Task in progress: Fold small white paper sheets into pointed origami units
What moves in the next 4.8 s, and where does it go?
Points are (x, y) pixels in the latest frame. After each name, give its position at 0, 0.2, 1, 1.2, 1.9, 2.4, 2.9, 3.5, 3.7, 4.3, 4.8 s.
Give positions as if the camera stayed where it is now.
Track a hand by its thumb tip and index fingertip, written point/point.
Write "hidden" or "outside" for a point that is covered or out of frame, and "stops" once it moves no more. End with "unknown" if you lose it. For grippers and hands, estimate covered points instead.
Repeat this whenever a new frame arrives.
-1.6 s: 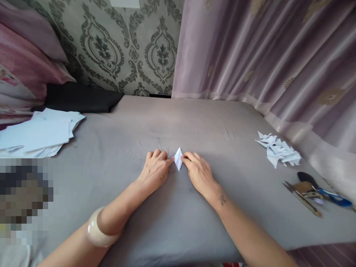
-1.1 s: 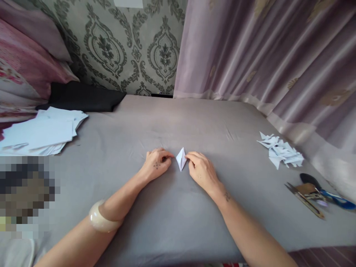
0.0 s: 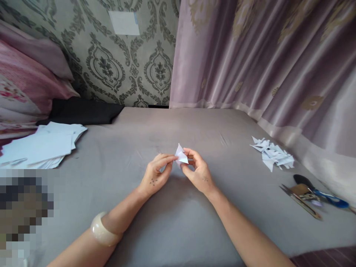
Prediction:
folded white origami paper: (181, 156) (183, 158) (179, 162) (179, 161) (179, 162) (181, 165) (180, 164) (178, 166) (177, 166) (178, 160) (177, 161)
left hand: (173, 163)/(179, 159) (174, 165)/(177, 156) (177, 160)/(175, 156) (176, 160)/(171, 154) (178, 161)/(176, 163) (181, 166)/(178, 165) (180, 163)/(177, 163) (180, 162)/(176, 164) (179, 162)/(175, 165) (179, 163)/(175, 155) (179, 163)/(176, 165)
right hand: (182, 165)/(184, 150) (178, 166)/(184, 149) (179, 167)/(181, 153) (179, 165)/(183, 153) (182, 159)/(181, 160) (182, 161)/(182, 161) (183, 163)/(181, 162) (181, 164)/(180, 167) stops

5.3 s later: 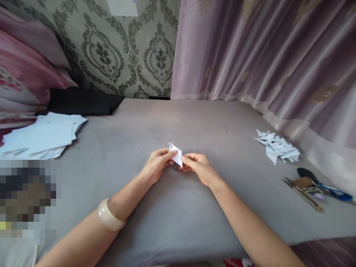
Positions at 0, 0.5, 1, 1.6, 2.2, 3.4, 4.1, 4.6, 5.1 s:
right hand: (180, 157)/(179, 162) (179, 158)/(178, 162) (182, 161)/(173, 159) (182, 163)/(173, 163) (179, 163)/(176, 167) (176, 158)/(174, 165) (177, 158)/(174, 166) (184, 154)/(183, 150) (183, 154)/(183, 158)

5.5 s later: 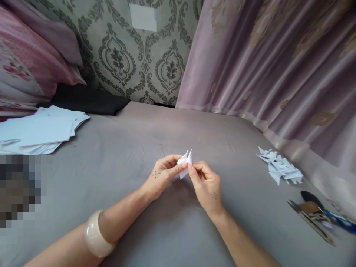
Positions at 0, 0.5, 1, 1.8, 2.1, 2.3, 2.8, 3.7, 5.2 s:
folded white origami paper: (185, 164) (186, 169) (187, 171) (187, 175) (188, 176) (183, 167) (186, 169) (190, 177) (183, 166)
left hand: (188, 163)/(188, 165) (190, 168)/(191, 169) (192, 169)/(191, 173) (193, 171)/(191, 175) (192, 169)/(191, 177) (186, 162)/(187, 169) (183, 163)/(188, 161) (194, 176)/(191, 180) (188, 165)/(187, 165)
right hand: (190, 166)/(188, 172) (192, 165)/(193, 166) (193, 165)/(198, 162) (194, 164)/(197, 158) (201, 157)/(201, 156) (189, 163)/(188, 163) (191, 163)/(191, 162) (193, 163)/(194, 176) (187, 167)/(187, 170)

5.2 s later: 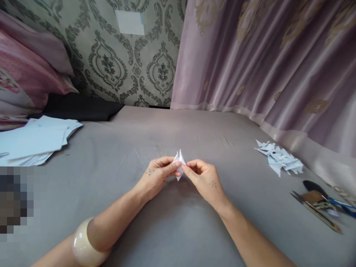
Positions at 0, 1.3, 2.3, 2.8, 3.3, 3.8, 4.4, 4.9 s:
left hand: (183, 163)/(183, 164) (179, 168)/(187, 166) (185, 167)/(186, 167) (185, 168)/(188, 167) (185, 167)/(187, 168) (187, 168)/(188, 170) (183, 164)/(183, 166) (188, 167)/(188, 166)
right hand: (182, 165)/(183, 169) (188, 162)/(186, 170) (187, 164)/(188, 167) (188, 164)/(189, 167) (187, 164)/(188, 169) (187, 165)/(192, 172) (189, 164)/(189, 170) (190, 164)/(190, 167)

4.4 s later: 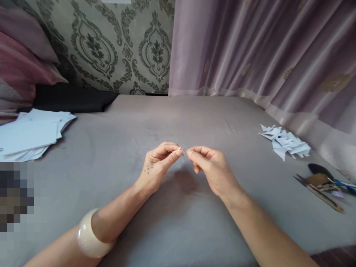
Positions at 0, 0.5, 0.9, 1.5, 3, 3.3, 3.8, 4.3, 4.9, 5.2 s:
left hand: (182, 152)/(182, 154) (187, 156)/(187, 154) (180, 149)/(175, 148) (181, 152)/(177, 145) (182, 158)/(188, 158) (184, 158)/(187, 158) (185, 157)/(185, 158) (184, 154)/(183, 155) (175, 145)/(176, 144) (177, 148)/(180, 149)
right hand: (188, 152)/(188, 158) (189, 152)/(189, 155) (185, 155)/(179, 153) (184, 152)/(182, 152) (187, 154)/(188, 159) (186, 154)/(190, 161) (187, 155)/(193, 162) (189, 153)/(196, 159) (183, 152)/(183, 152) (184, 150)/(182, 151)

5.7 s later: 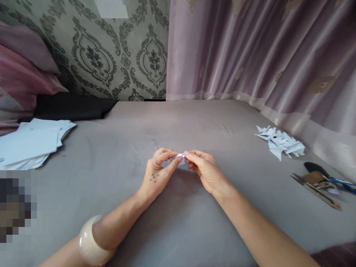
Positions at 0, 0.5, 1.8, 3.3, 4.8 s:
folded white origami paper: (181, 157) (178, 161) (174, 169) (175, 167) (177, 149)
left hand: (181, 159)/(182, 158) (180, 156)/(179, 159) (168, 159)/(171, 155) (171, 164)/(170, 168) (175, 154)/(169, 157)
right hand: (184, 152)/(185, 159) (184, 153)/(188, 160) (183, 168)/(176, 168) (180, 166)/(183, 173) (180, 154)/(179, 158)

